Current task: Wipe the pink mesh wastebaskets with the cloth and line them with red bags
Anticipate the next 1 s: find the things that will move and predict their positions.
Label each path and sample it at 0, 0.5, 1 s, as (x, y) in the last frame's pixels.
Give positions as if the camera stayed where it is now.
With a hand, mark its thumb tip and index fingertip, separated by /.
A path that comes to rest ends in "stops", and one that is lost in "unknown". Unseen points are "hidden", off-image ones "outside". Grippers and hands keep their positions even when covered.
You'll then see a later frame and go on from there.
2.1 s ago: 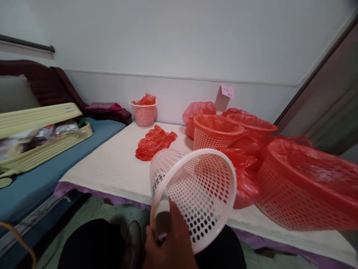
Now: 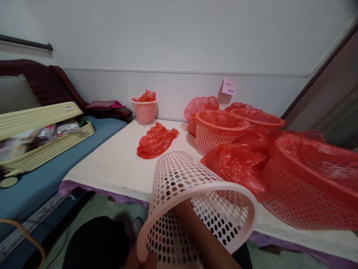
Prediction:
brown, grey and white striped cloth: hidden (166, 219) (174, 218)

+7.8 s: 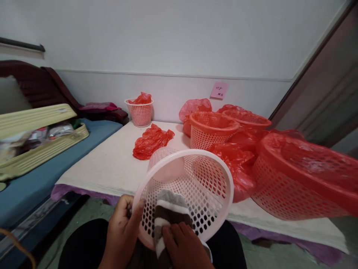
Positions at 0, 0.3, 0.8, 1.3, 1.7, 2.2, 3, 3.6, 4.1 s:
empty pale pink mesh wastebasket: (181, 194) (182, 190) (185, 201) (186, 200) (182, 196) (178, 194) (175, 190) (175, 199) hidden
brown, grey and white striped cloth: (170, 215) (154, 208) (174, 194) (168, 194) (175, 219) (191, 215) (150, 209) (179, 184) (160, 195)
left hand: (141, 201)/(136, 210) (146, 221)/(149, 220) (146, 226)/(149, 228) (148, 224)/(150, 226) (138, 217)/(140, 215) (136, 205)/(138, 201) (129, 219)/(134, 225) (129, 220)/(132, 235) unknown
right hand: (169, 240)/(163, 227) (151, 243)/(148, 209) (173, 198)/(168, 195) (162, 201)/(157, 195) (174, 250)/(173, 246) (182, 241)/(179, 230) (147, 237)/(141, 217) (182, 184)/(180, 181) (158, 211)/(153, 204)

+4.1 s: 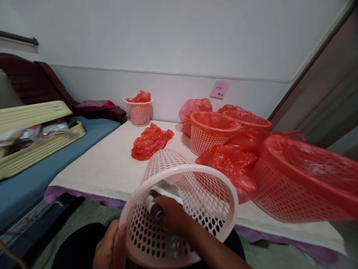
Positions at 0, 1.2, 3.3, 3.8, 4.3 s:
empty pale pink mesh wastebasket: hidden (188, 205) (195, 205) (183, 190) (150, 193)
brown, grey and white striped cloth: (161, 199) (181, 193) (180, 208) (172, 195) (154, 216)
right hand: (158, 216)/(153, 208) (178, 196)/(176, 189) (181, 183)/(173, 173) (157, 229)/(156, 206) (150, 239)/(149, 235)

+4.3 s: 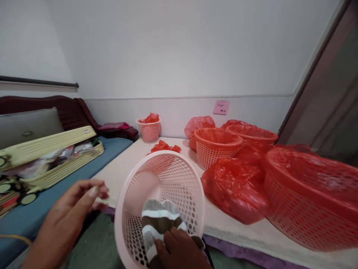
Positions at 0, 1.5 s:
empty pale pink mesh wastebasket: (159, 203) (193, 211)
brown, grey and white striped cloth: (162, 226) (170, 199)
left hand: (105, 180)/(104, 178) (151, 212)/(150, 201)
right hand: (159, 248)/(158, 243) (166, 199)/(168, 190)

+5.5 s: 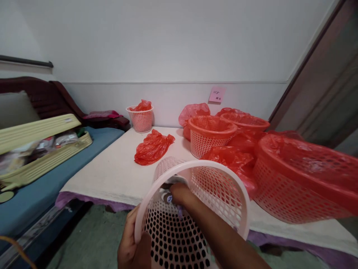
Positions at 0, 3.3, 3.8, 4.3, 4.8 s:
empty pale pink mesh wastebasket: (189, 213) (177, 158) (171, 156) (148, 173) (151, 175)
brown, grey and white striped cloth: (172, 190) (169, 169) (170, 165) (212, 189) (155, 190)
right hand: (165, 185)/(169, 184) (182, 172)/(175, 162) (187, 165)/(187, 156) (211, 183)/(212, 181) (145, 216)/(144, 184)

